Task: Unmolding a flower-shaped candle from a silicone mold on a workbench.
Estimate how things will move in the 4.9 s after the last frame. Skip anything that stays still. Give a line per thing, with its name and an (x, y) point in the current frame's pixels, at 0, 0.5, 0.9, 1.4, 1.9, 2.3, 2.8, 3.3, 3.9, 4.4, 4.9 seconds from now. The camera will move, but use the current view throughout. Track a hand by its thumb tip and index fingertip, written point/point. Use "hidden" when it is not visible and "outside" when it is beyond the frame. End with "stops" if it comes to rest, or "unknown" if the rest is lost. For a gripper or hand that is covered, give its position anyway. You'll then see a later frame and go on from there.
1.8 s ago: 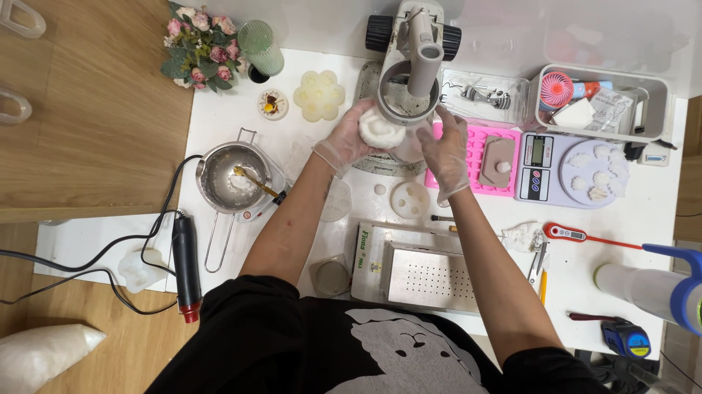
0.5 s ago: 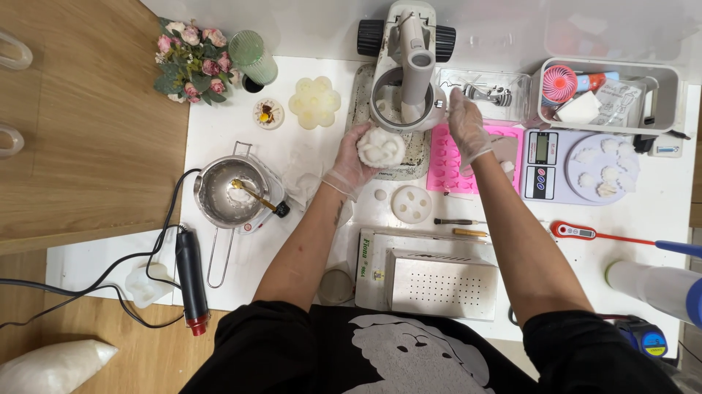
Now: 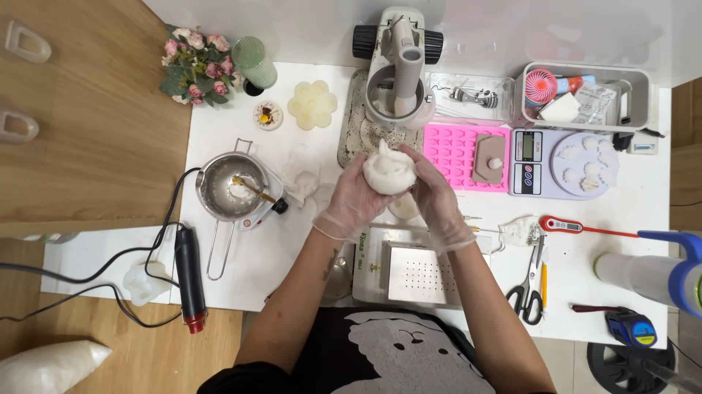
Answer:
white flower-shaped candle in silicone mold: (389, 171) (399, 178) (413, 191) (436, 218) (452, 238) (445, 253) (460, 270) (453, 270) (440, 242) (401, 184) (391, 166)
left hand: (359, 151)/(393, 153) (361, 139)/(418, 157) (389, 115)/(443, 153) (407, 145)/(462, 187) (411, 178)/(477, 204) (394, 201)/(491, 187) (431, 254)/(467, 170) (422, 224)/(482, 179) (401, 178)/(466, 177) (369, 160)/(409, 149) (358, 145)/(385, 140)
right hand: (421, 160)/(401, 148) (451, 199)/(430, 151) (433, 244)/(470, 156) (440, 291)/(453, 181) (502, 326)/(447, 230) (452, 340)/(477, 193) (471, 298)/(509, 193) (483, 323)/(511, 204) (503, 223)/(485, 197) (477, 171)/(441, 167) (415, 154)/(393, 151)

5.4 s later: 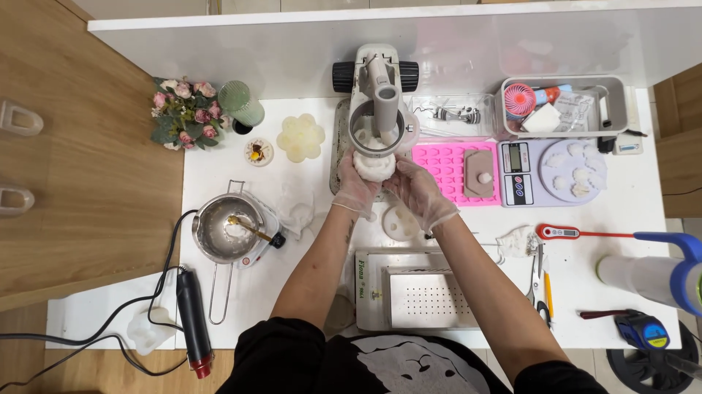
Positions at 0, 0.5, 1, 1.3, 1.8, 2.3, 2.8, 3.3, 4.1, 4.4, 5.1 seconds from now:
white flower-shaped candle in silicone mold: (374, 162) (375, 161) (374, 163) (374, 169) (377, 166) (371, 170) (378, 166) (359, 181) (318, 198) (363, 191) (614, 234)
left hand: (350, 145)/(369, 138) (352, 137)/(376, 140) (354, 139)/(376, 142) (360, 146)/(377, 151) (357, 138)/(380, 146) (355, 149)/(376, 144) (357, 146)/(380, 148) (337, 159)/(361, 161) (318, 220)/(315, 166) (339, 204)/(366, 158) (496, 185)/(615, 87)
right hand: (398, 161)/(384, 150) (394, 163)/(391, 142) (386, 179)/(387, 157) (374, 187)/(385, 152) (368, 184)/(380, 146) (383, 183)/(372, 157) (394, 163)/(389, 152) (402, 165)/(395, 161) (390, 151)/(401, 120) (429, 150)/(433, 127) outside/(668, 127)

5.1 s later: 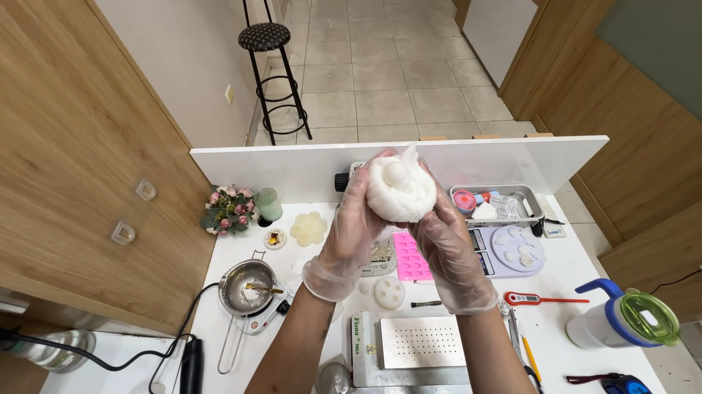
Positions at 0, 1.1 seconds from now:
white flower-shaped candle in silicone mold: (400, 188) (414, 256)
left hand: (355, 169)/(393, 152) (386, 262)/(395, 231)
right hand: (425, 214)/(416, 163) (455, 244)/(422, 231)

